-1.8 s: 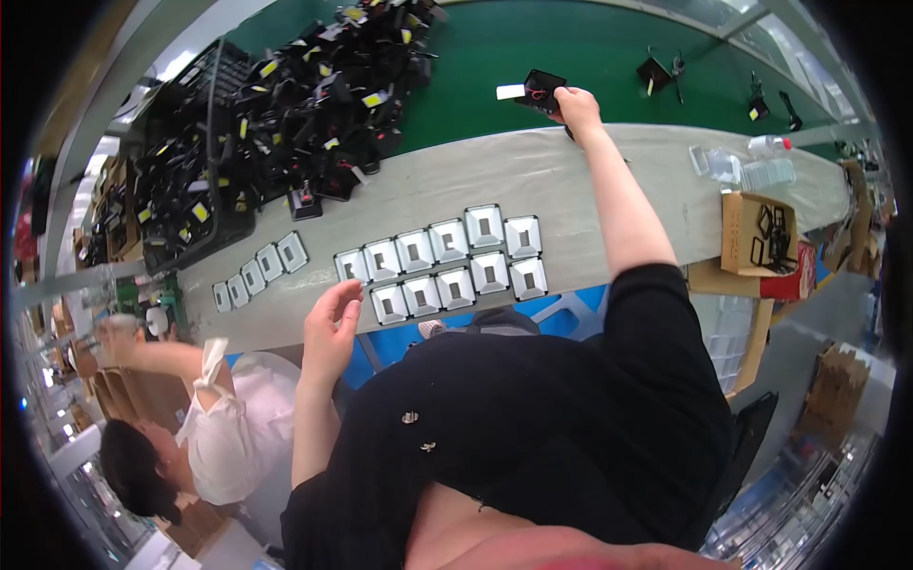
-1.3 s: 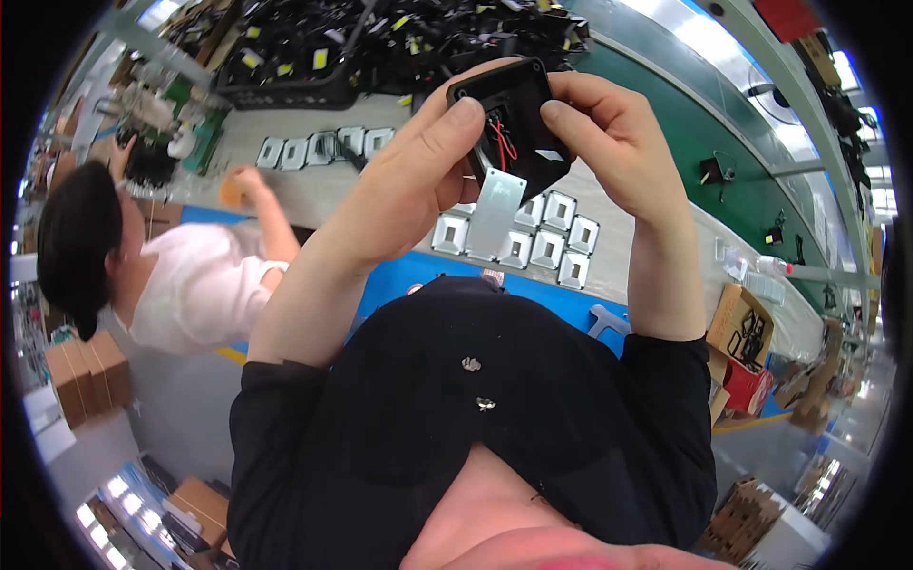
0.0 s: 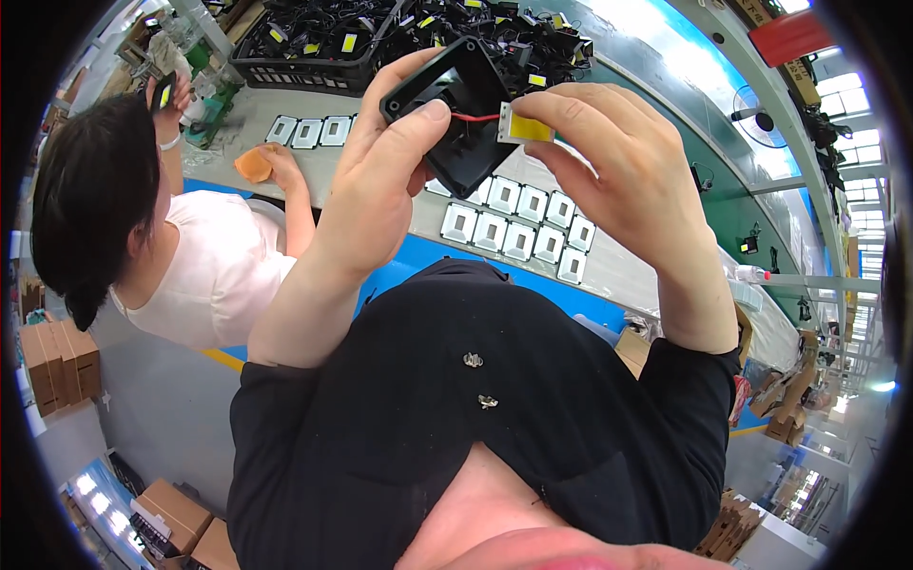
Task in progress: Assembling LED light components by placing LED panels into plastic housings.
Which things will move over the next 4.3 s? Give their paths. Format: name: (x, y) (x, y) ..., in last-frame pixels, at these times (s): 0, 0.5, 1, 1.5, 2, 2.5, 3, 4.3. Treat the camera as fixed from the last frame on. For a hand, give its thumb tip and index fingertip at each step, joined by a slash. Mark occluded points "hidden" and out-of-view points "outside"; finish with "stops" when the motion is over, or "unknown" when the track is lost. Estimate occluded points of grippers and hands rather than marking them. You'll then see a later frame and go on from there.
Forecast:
black plastic housing with LED panel and cable: (454, 117) (467, 135) (490, 169) (477, 170) (450, 158) (494, 142) (538, 176) outside
left hand: (437, 102)/(441, 57) (501, 139)/(468, 64) (486, 178)/(498, 85) (479, 230)/(484, 86) (449, 229)/(447, 74) (458, 158)/(463, 67) (514, 169)/(525, 134) outside
right hand: (542, 150)/(540, 110) (579, 187)/(569, 158) (563, 214)/(556, 197) (522, 204)/(509, 177) (495, 187)/(469, 159) (523, 169)/(516, 100) (534, 176)/(524, 152) (619, 245)/(613, 229)

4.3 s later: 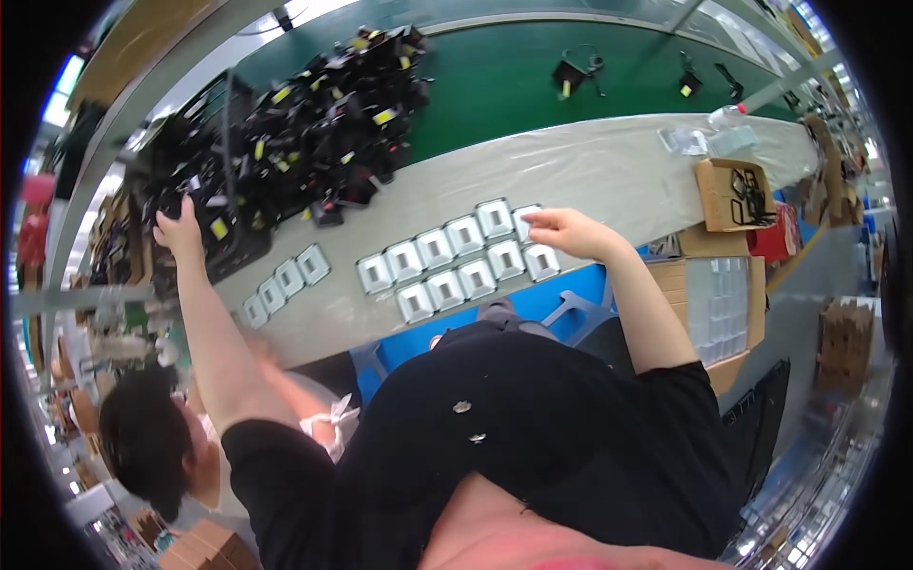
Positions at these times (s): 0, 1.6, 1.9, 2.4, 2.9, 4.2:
black plastic housing with LED panel and cable: (569, 76) (325, 191) (299, 241) (283, 256) (285, 229) (306, 231)
left hand: (190, 198)/(167, 210) (199, 370)/(191, 294) (209, 457)/(181, 399) (202, 475)/(168, 452) (184, 432)/(146, 411) (144, 530)/(114, 400)
right hand: (533, 233)/(524, 215) (326, 388)/(306, 325) (328, 468)/(302, 450) (273, 472)/(247, 492) (243, 432)/(211, 451) (191, 448)/(162, 461)

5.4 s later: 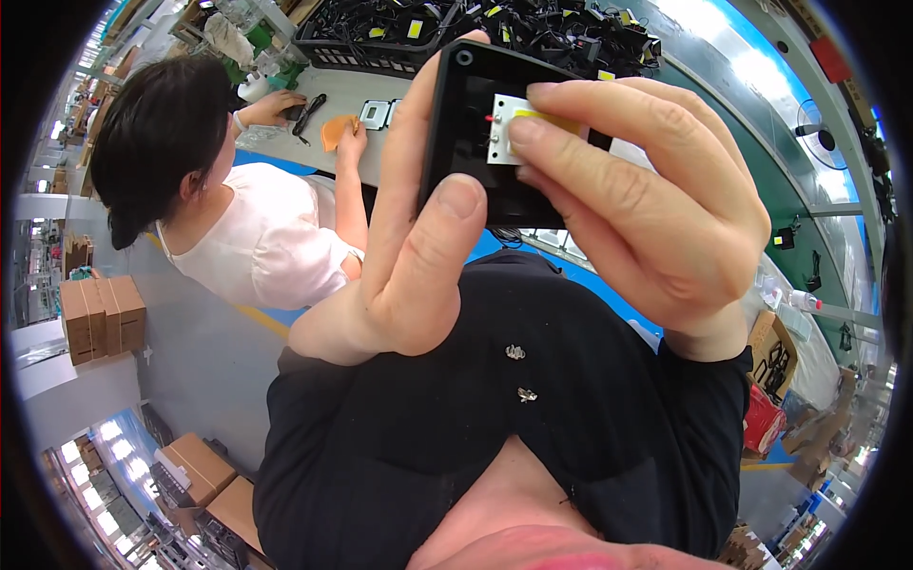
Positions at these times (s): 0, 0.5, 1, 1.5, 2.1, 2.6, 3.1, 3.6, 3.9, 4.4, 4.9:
black plastic housing with LED panel and cable: (514, 135) (518, 168) (534, 179) (496, 189) (440, 127) (456, 119) (536, 213) (427, 206) (434, 132) hidden hidden
left hand: (468, 192)/(453, 51) (473, 243)/(436, 70) (495, 272)/(471, 76) (470, 190)/(480, 98) (421, 133)/(378, 57) (452, 122)/(412, 70) (509, 223)/(505, 153) (408, 209)/(398, 173) (400, 222)/(360, 183) (403, 238)/(395, 208) (550, 230)/(553, 207)
right hand: (553, 172)/(536, 126) (549, 202)/(513, 163) (563, 228)/(534, 186) (539, 228)/(513, 189) (470, 108)/(452, 73) (489, 120)/(482, 91) (522, 226)/(497, 141) (454, 185)/(434, 172) (443, 125)/(447, 118) (477, 51)/(471, 56) (705, 235)/(700, 229)

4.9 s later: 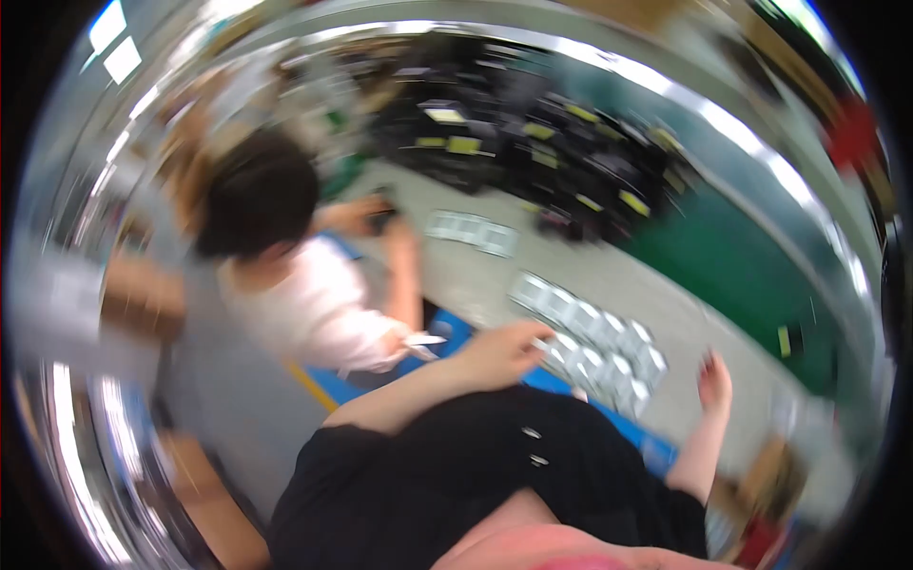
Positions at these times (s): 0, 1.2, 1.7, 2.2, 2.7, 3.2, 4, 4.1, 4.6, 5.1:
black plastic housing with LED panel and cable: (789, 339) (777, 308) (740, 240) (597, 361) (528, 363) (548, 378) (535, 333) (536, 333) (554, 355) (566, 389)
left hand: (540, 357)/(548, 337) (587, 360)/(586, 348) (678, 257)/(667, 204) (581, 314)/(589, 275) (524, 334)/(525, 289) (541, 372)/(543, 313) (531, 328)/(531, 276) (536, 320)/(527, 276) (531, 371)/(551, 307) (534, 431)/(568, 335)
right hand: (715, 354)/(712, 349) (776, 312)/(776, 312) (718, 244)/(708, 229) (594, 290)/(570, 249) (611, 347)/(607, 333) (610, 382)/(591, 375) (609, 352)/(590, 342) (610, 356)/(591, 346) (594, 365)/(574, 358) (602, 395)/(576, 385)

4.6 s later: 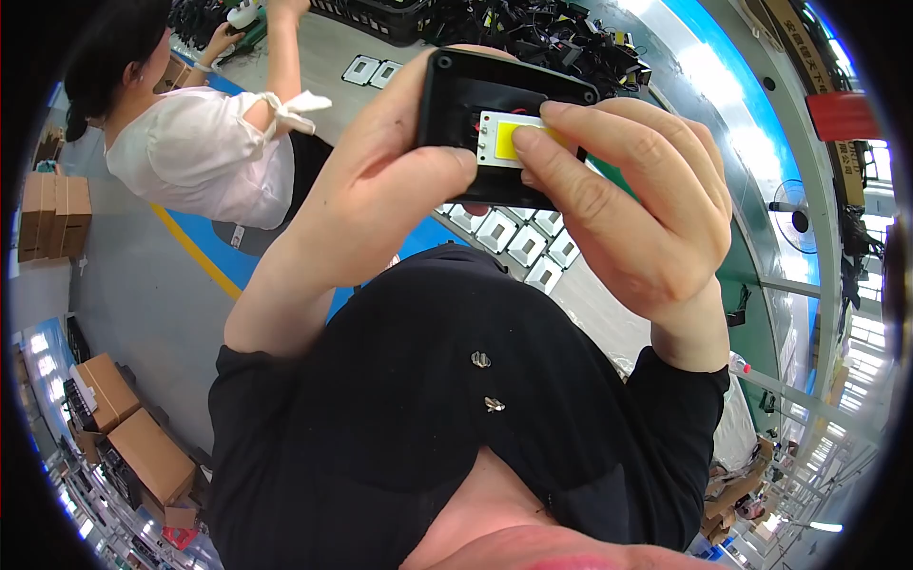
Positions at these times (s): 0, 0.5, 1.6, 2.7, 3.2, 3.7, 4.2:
black plastic housing with LED panel and cable: (506, 128) (522, 180) (568, 81) (462, 103) hidden hidden hidden
left hand: (465, 157)/(505, 79) (464, 247)/(530, 109) (525, 78)/(548, 19) (350, 206)/(354, 149) (254, 216)/(253, 190) (326, 240)/(327, 227) (377, 219)/(375, 205)
right hand: (552, 177)/(537, 140) (562, 220)/(537, 181) (581, 87)/(561, 63) (466, 94)/(474, 113) (423, 40)/(435, 23) (625, 112)/(639, 92) (650, 128)/(654, 130)

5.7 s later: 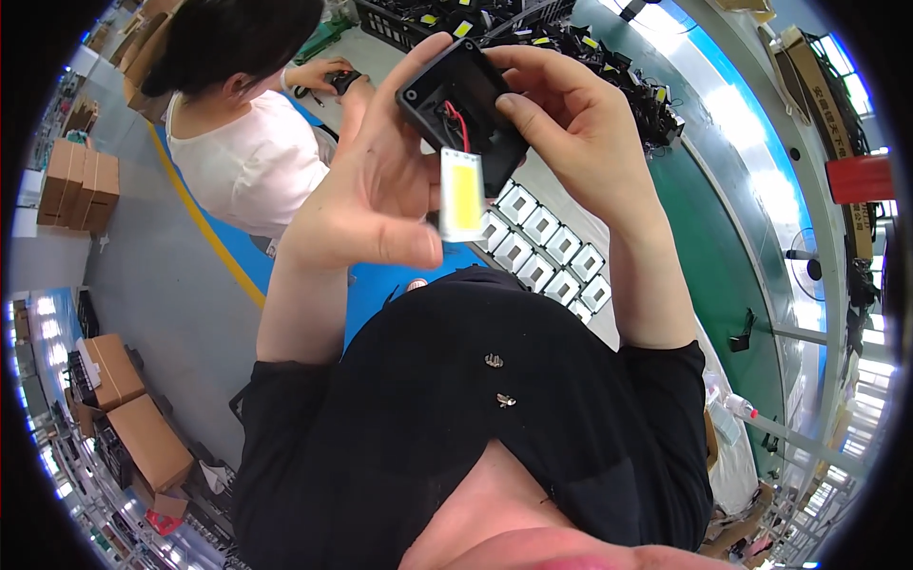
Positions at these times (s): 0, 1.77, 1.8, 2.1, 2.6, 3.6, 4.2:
black plastic housing with LED panel and cable: (466, 117) (466, 194) (465, 202) (470, 207) (465, 242) (509, 209) (514, 200)
left hand: (447, 199)/(443, 46) (437, 228)/(464, 110) (438, 237)/(465, 118) (451, 259)/(461, 130) (425, 329)/(448, 165) (495, 222)/(480, 144) (507, 214)/(490, 167)
right hand: (507, 102)/(498, 60) (484, 225)/(498, 209) (481, 229)/(495, 213) (479, 236)/(476, 221) (474, 262)/(466, 250) (526, 214)/(507, 191) (537, 204)/(534, 188)

